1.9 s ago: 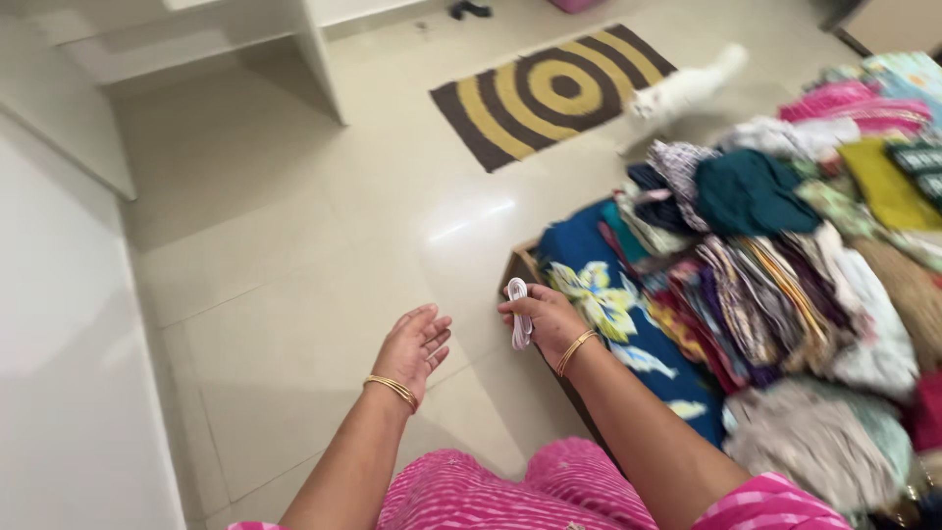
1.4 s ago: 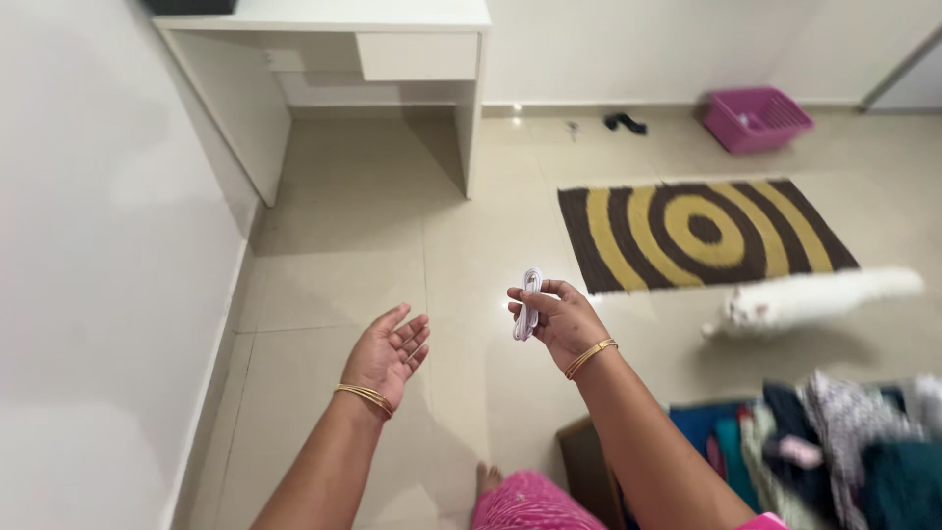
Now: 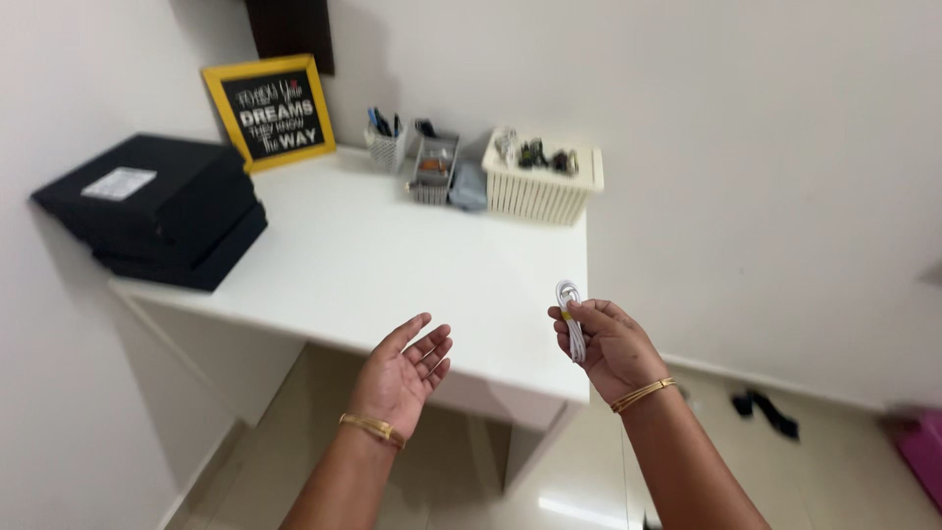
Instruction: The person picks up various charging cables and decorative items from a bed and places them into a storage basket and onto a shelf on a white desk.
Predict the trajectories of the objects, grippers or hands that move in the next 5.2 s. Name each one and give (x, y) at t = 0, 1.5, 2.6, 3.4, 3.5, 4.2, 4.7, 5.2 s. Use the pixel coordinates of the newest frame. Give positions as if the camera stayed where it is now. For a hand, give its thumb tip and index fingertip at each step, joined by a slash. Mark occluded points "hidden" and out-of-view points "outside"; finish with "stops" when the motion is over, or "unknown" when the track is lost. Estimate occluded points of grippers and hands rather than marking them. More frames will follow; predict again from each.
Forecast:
white coiled cable with yellow tie: (571, 319) (509, 141) (474, 121) (461, 95) hidden hidden hidden hidden
left hand: (417, 323)/(426, 322) (426, 235)/(434, 239) (440, 244)/(449, 252) (544, 247)/(558, 267) (596, 312)/(610, 335) outside unknown
right hand: (576, 303)/(577, 308) (523, 158)/(528, 164) (481, 157)/(494, 154) (603, 201)/(614, 209) (679, 284)/(694, 292) unknown

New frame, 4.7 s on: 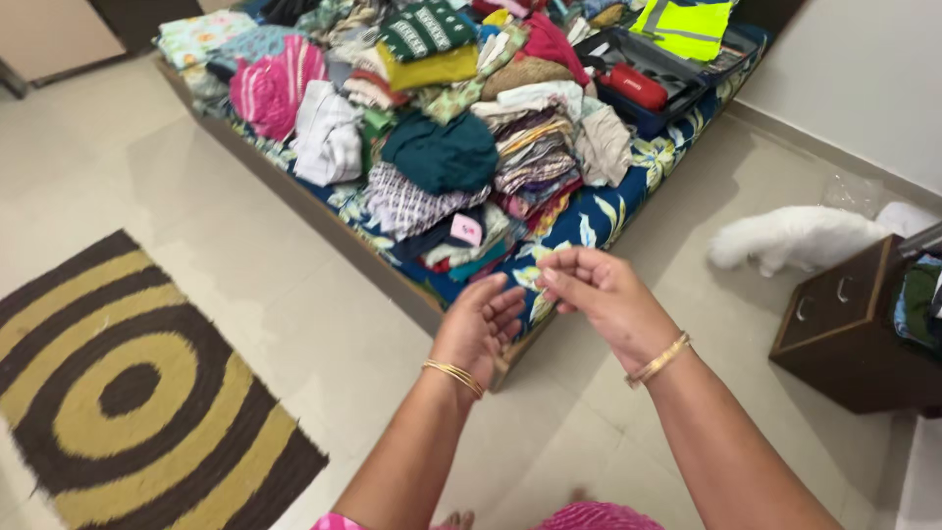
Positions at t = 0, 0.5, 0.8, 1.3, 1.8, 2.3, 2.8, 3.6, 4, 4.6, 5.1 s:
grey coiled cable: hidden hidden hidden hidden (609, 63) (609, 63) (609, 72) (608, 100) (662, 216) outside hidden
left hand: (497, 282)/(501, 282) (609, 148)/(606, 157) (605, 95)/(603, 104) (617, 46)/(615, 52) (609, 61)/(605, 67) (619, 82)/(613, 92) (625, 65)/(618, 75) (696, 184)/(681, 195) (796, 333)/(760, 336) outside unknown
right hand: (553, 274)/(541, 268) (666, 128)/(651, 131) (674, 61)/(662, 68) (663, 37)/(657, 44) (614, 106)/(610, 111) (607, 138)/(601, 140) (616, 104)/(617, 105) (621, 87)/(613, 93) (671, 200)/(666, 209) outside unknown

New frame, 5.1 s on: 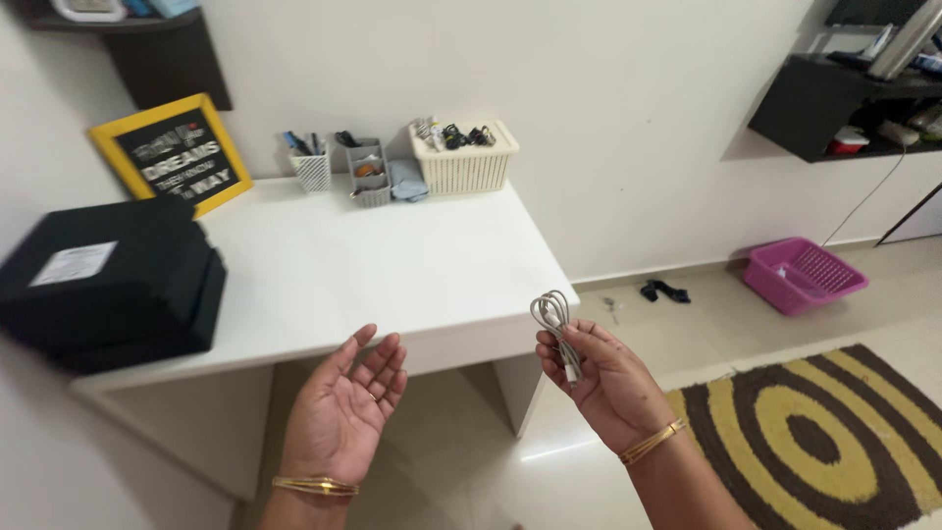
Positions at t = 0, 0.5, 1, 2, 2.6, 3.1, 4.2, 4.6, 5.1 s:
grey coiled cable: (556, 333) (532, 166) (481, 113) (463, 129) (455, 130) hidden hidden hidden hidden
left hand: (349, 341)/(374, 327) (400, 202)/(412, 202) (387, 167)/(400, 169) (377, 228)/(390, 218) (391, 229)/(406, 224) (460, 145)/(475, 154) outside unknown
right hand: (571, 326)/(562, 329) (538, 162)/(534, 167) (479, 112)/(482, 117) (464, 135)/(468, 132) (456, 131)/(462, 127) (510, 132)/(514, 136) unknown

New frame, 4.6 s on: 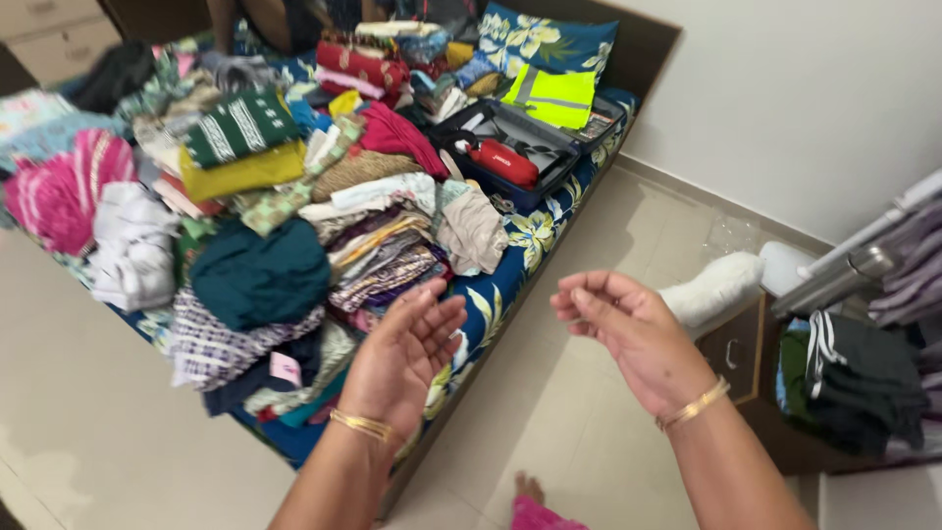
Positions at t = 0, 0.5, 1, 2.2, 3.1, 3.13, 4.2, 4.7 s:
left hand: (418, 300)/(439, 288) (468, 149)/(472, 151) (509, 95)/(508, 101) (509, 154)/(505, 162) (533, 208)/(519, 216) (538, 220)/(522, 228) unknown
right hand: (584, 296)/(565, 290) (587, 107)/(578, 113) (556, 108)/(552, 114) (513, 215)/(506, 209) (473, 170)/(472, 177) (473, 175)/(473, 182) outside unknown

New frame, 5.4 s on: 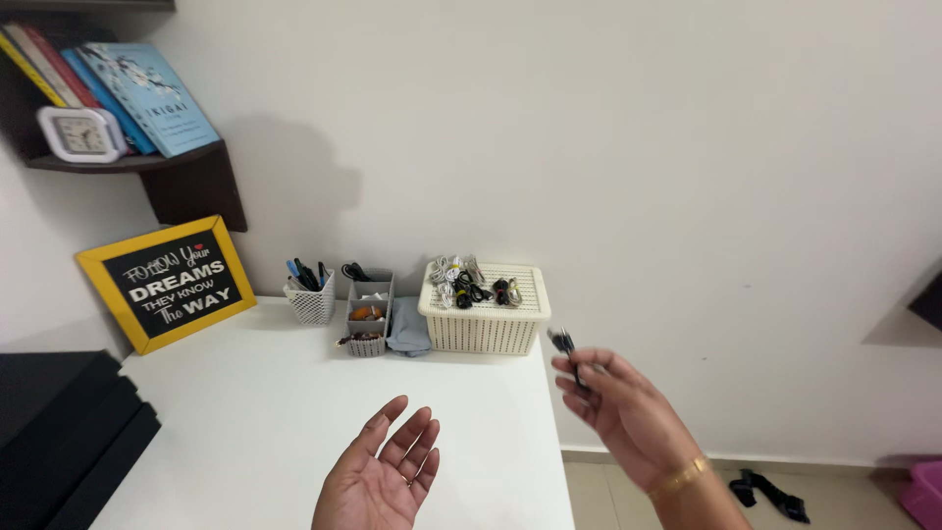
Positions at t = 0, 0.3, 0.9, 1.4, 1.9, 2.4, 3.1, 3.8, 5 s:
short black USB cable: (570, 358) (525, 274) (494, 289) (455, 249) hidden hidden hidden hidden hidden
left hand: (379, 417)/(405, 407) (402, 335)/(416, 327) (388, 346)/(402, 339) (402, 306)/(422, 304) (575, 461)/(603, 476) unknown
right hand: (583, 366)/(570, 361) (534, 280)/(528, 279) (489, 304)/(489, 294) (479, 278)/(485, 275) outside unknown

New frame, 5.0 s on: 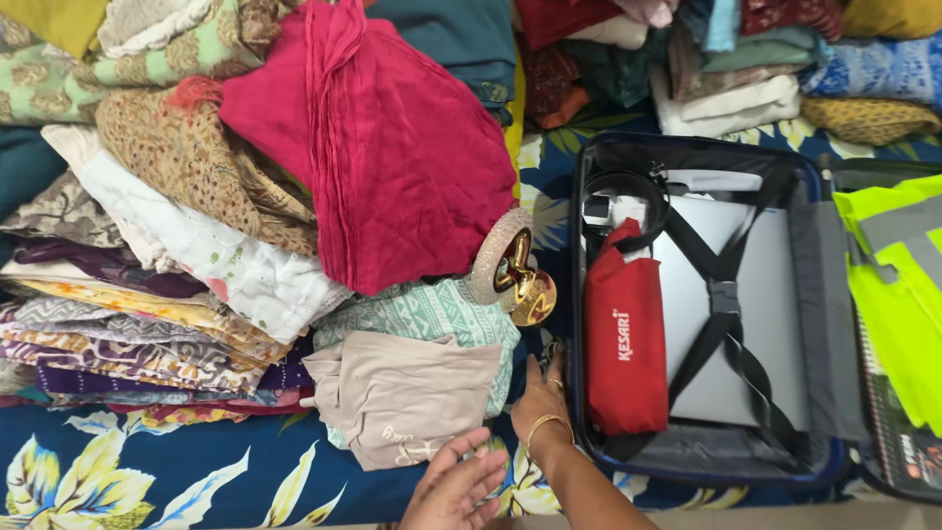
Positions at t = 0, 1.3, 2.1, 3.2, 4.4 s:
off-white coiled cable with red tie: (553, 361) (373, 492) outside hidden hidden
left hand: (481, 459)/(483, 438) outside unknown
right hand: (523, 403)/(535, 356) (337, 522)/(344, 479) unknown

